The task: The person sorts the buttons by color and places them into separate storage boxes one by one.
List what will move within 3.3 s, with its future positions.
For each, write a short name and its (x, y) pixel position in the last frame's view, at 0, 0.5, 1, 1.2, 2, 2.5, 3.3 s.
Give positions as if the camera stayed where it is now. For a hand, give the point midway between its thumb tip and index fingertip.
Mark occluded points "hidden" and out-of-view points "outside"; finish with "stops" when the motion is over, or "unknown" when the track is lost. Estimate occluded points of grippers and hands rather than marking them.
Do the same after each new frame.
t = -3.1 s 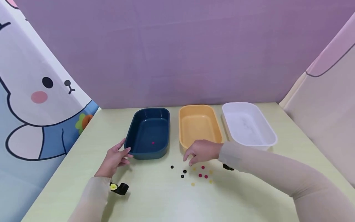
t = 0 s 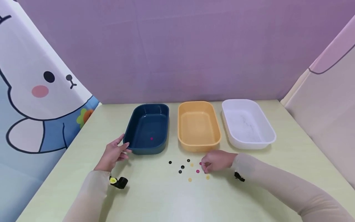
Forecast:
pink button: hidden (198, 163) (178, 147) (172, 143) (156, 131) (153, 128) (152, 127)

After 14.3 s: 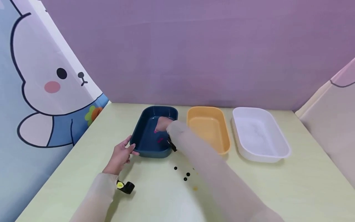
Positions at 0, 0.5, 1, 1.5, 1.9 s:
pink button: (155, 132) (153, 137) (152, 144) stops
right hand: (157, 131) (154, 136) (157, 136) (166, 143) (173, 150)

